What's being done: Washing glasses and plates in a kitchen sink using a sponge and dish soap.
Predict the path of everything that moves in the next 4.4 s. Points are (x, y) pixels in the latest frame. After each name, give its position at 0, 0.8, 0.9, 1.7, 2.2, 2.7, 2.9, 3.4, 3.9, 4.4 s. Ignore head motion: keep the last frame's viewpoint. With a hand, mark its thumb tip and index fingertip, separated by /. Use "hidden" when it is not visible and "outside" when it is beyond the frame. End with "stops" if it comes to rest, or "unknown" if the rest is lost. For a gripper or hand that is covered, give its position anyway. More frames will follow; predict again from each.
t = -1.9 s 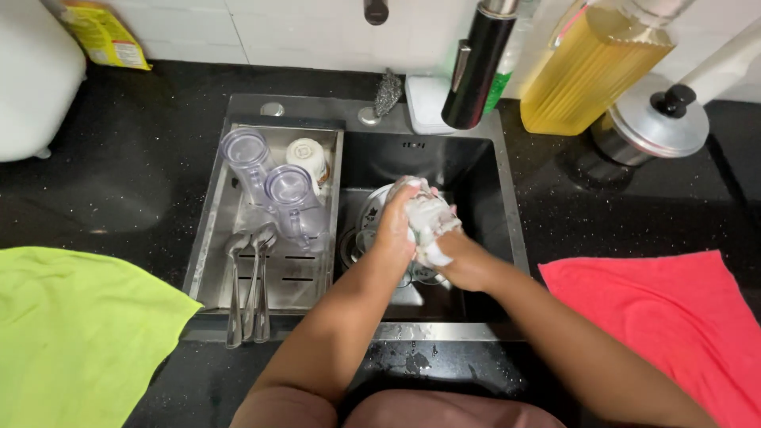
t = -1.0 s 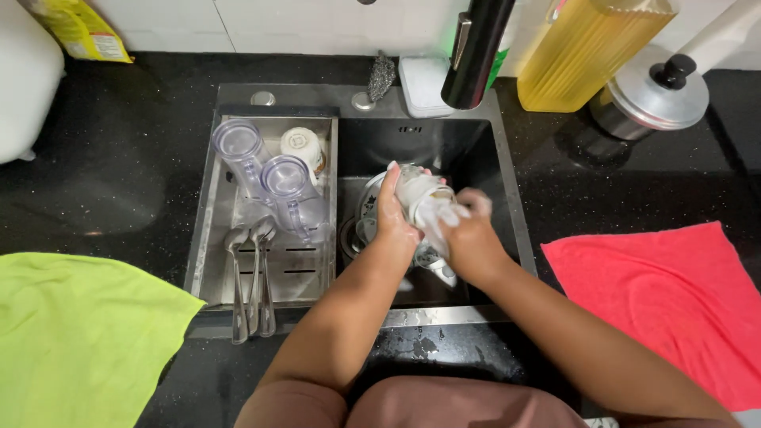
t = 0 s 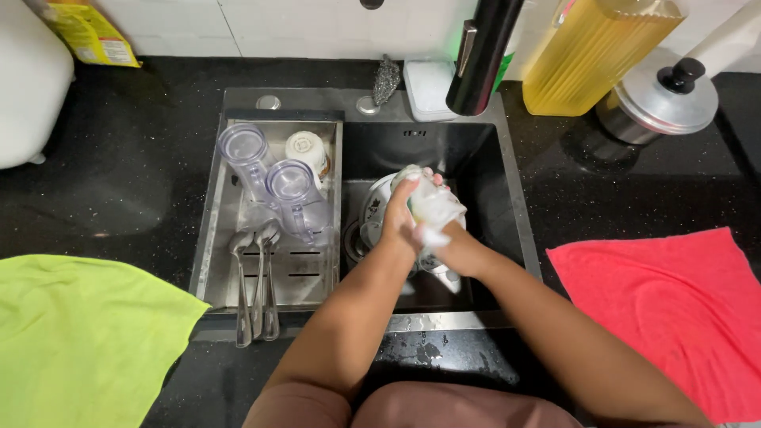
yellow and green sponge: (430, 212) (432, 211) (437, 205) (443, 216) (450, 245) (438, 212) (440, 201) (442, 202) (446, 200) (449, 200)
right hand: (413, 246)/(415, 194) (426, 244)/(417, 212) (431, 230)/(428, 199) (445, 236)/(425, 211) (442, 263)/(438, 230) (445, 241)/(425, 219) (436, 222)/(431, 203) (439, 221)/(436, 202) (444, 215)/(446, 200) (452, 209)/(454, 190)

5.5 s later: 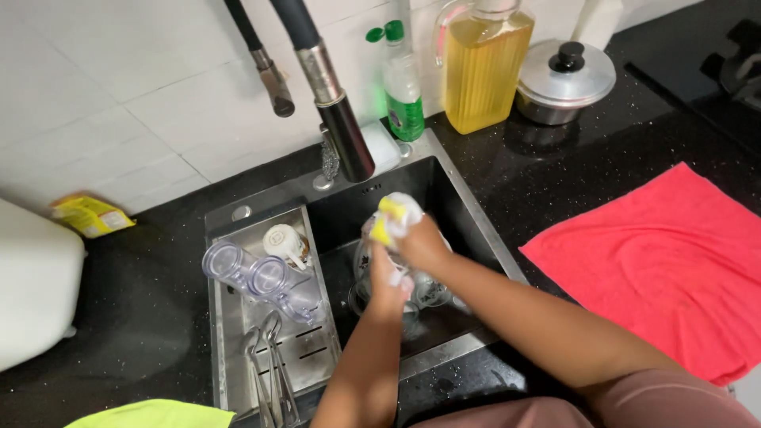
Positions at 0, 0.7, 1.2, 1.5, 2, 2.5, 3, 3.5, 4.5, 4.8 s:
small clear glass mug: (390, 247) (376, 249) (388, 257) (386, 253) (387, 252) (400, 255) (387, 260) (392, 264) stops
yellow and green sponge: (391, 219) (405, 187) (357, 165) stops
left hand: (378, 235)/(391, 224) (353, 230)/(382, 230) (356, 241)/(385, 237) (358, 234)/(369, 231) (363, 231)/(374, 230) (386, 233)/(380, 236) (378, 251)/(386, 243) (356, 249)/(382, 232) (355, 245)/(384, 229) (364, 234)/(386, 228)
right hand: (389, 221)/(389, 203) (393, 205)/(384, 178) (319, 125)/(320, 109) (258, 80)/(267, 75) (257, 87)/(257, 86) (323, 196)/(321, 197) (364, 240)/(365, 232) (360, 251)/(355, 229) (363, 242)/(360, 232) (373, 259)/(382, 260)

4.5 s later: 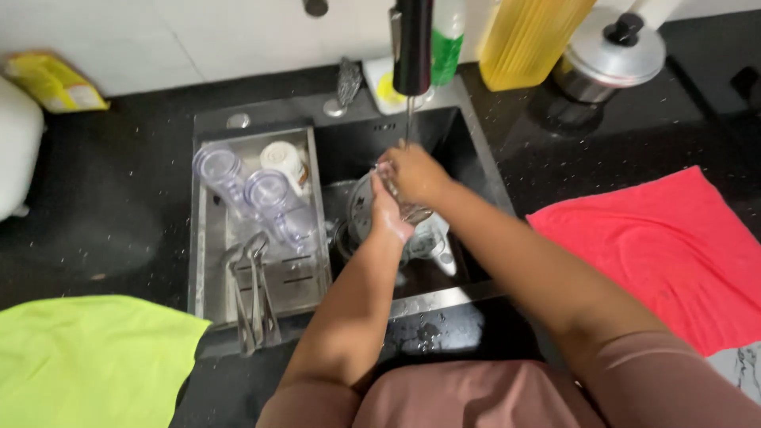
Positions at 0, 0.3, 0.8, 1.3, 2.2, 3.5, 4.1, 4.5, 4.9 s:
small clear glass mug: (410, 202) (414, 199) (409, 193) (404, 185) (401, 190) (398, 187) (410, 190) (407, 192) (399, 186)
left hand: (371, 173)/(404, 163) (384, 162)/(406, 163) (387, 175)/(402, 169) (377, 165)/(402, 167) (373, 172)/(386, 174) (378, 169)/(409, 163) (386, 179)/(408, 173) (387, 167)/(407, 172) (373, 168)/(394, 174)
right hand: (385, 169)/(383, 158) (396, 187)/(405, 191) (392, 183)/(399, 168) (408, 221)/(392, 198) (418, 203)/(387, 190) (386, 180)/(393, 157) (382, 152)/(404, 166) (424, 216)/(422, 206) (397, 214)/(387, 201)

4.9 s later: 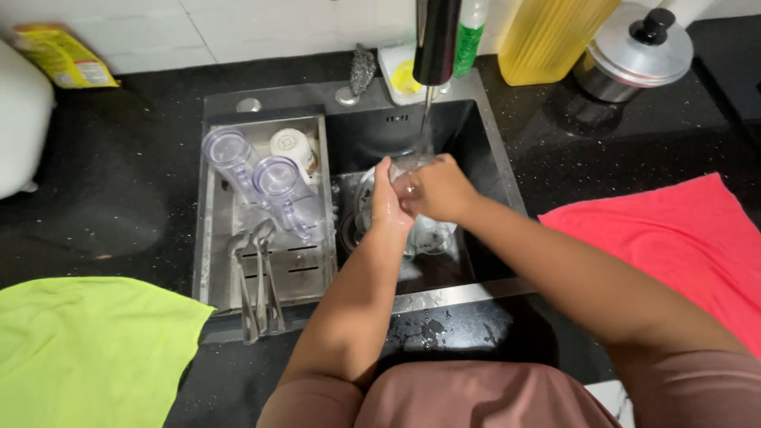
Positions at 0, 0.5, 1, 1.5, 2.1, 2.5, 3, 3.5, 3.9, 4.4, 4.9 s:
small clear glass mug: (410, 181) (409, 181) (409, 182) (410, 182) (421, 193) (395, 171) (410, 191) (403, 189) (401, 187) (407, 185) (409, 171)
left hand: (384, 161)/(405, 168) (393, 166)/(404, 168) (393, 165)/(405, 169) (391, 168)/(403, 170) (401, 169)/(428, 174) (376, 162)/(402, 155) (401, 177)/(411, 177) (391, 169)/(397, 171) (389, 168)/(402, 175) (392, 176)/(407, 179) (389, 164)/(408, 158)
right hand: (407, 210)/(398, 195) (395, 183)/(411, 184) (398, 180)/(411, 182) (400, 191)/(409, 192) (391, 162)/(419, 174) (396, 177)/(402, 142) (405, 186)/(413, 170) (419, 203)/(408, 199) (408, 203)/(405, 190) (396, 197)/(405, 188) (401, 154)/(410, 152)

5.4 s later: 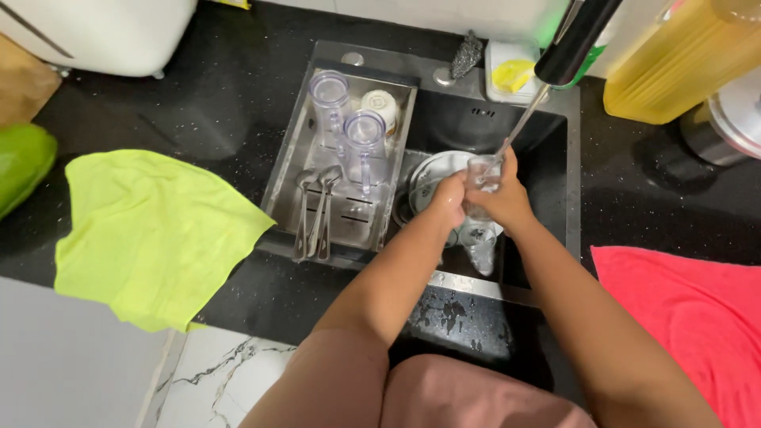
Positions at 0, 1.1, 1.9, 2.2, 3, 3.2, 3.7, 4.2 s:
small clear glass mug: (483, 182) (464, 189) (459, 191) (462, 183) (360, 131) (364, 129) (367, 135) (370, 140)
clear purple plastic mug: (329, 100) (335, 73) stops
clear purple plastic mug: (365, 144) (365, 144) (365, 144) (363, 136) (326, 135) (335, 126) (323, 141) (323, 141)
left hand: (467, 172)/(482, 171) (347, 67)/(331, 35) (365, 64)/(344, 29) (379, 139)/(376, 95) (322, 119)/(341, 96) (327, 112)/(347, 84) outside (466, 109)/(464, 74)
right hand: (467, 190)/(510, 136) (454, 211)/(465, 152) (451, 214)/(459, 157) (453, 205)/(465, 155) (380, 146)/(363, 111) (375, 140)/(361, 108) (455, 190)/(456, 172) (513, 191)/(510, 176)

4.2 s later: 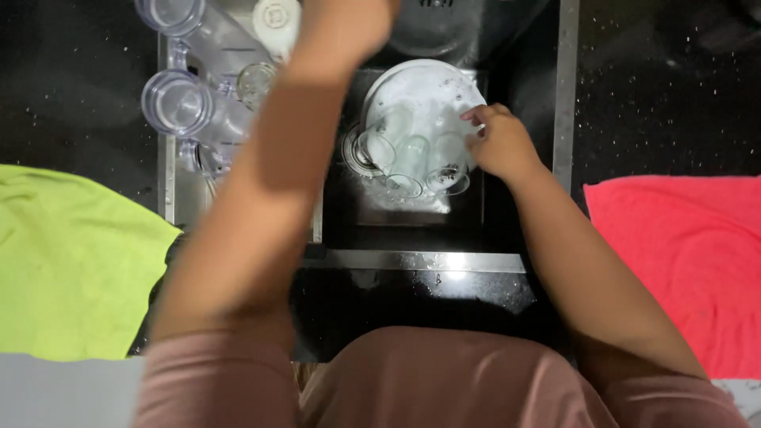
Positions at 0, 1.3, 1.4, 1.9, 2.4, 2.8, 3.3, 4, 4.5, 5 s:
yellow and green sponge: hidden outside outside outside (479, 119) (441, 132) (427, 156) (427, 152) (426, 155) (417, 155)
clear drinking glass: hidden (412, 129) (408, 130) (405, 130) (397, 114) (414, 114) (433, 131) (435, 131) (433, 131) (430, 127)
left hand: (394, 34)/outside (393, 108)/(401, 106) (400, 112)/(395, 108) (413, 128)/(380, 97) (366, 95)/(390, 97) (386, 90)/(406, 93) (417, 101)/(418, 106) (421, 100)/(429, 98) (411, 99)/(423, 93) (408, 98)/(415, 82)
right hand: (467, 137)/(463, 116) outside outside outside (483, 114)/(500, 79) (435, 138)/(447, 115) (449, 163)/(415, 140) (433, 184)/(414, 139) (443, 202)/(417, 145) (421, 219)/(413, 149)

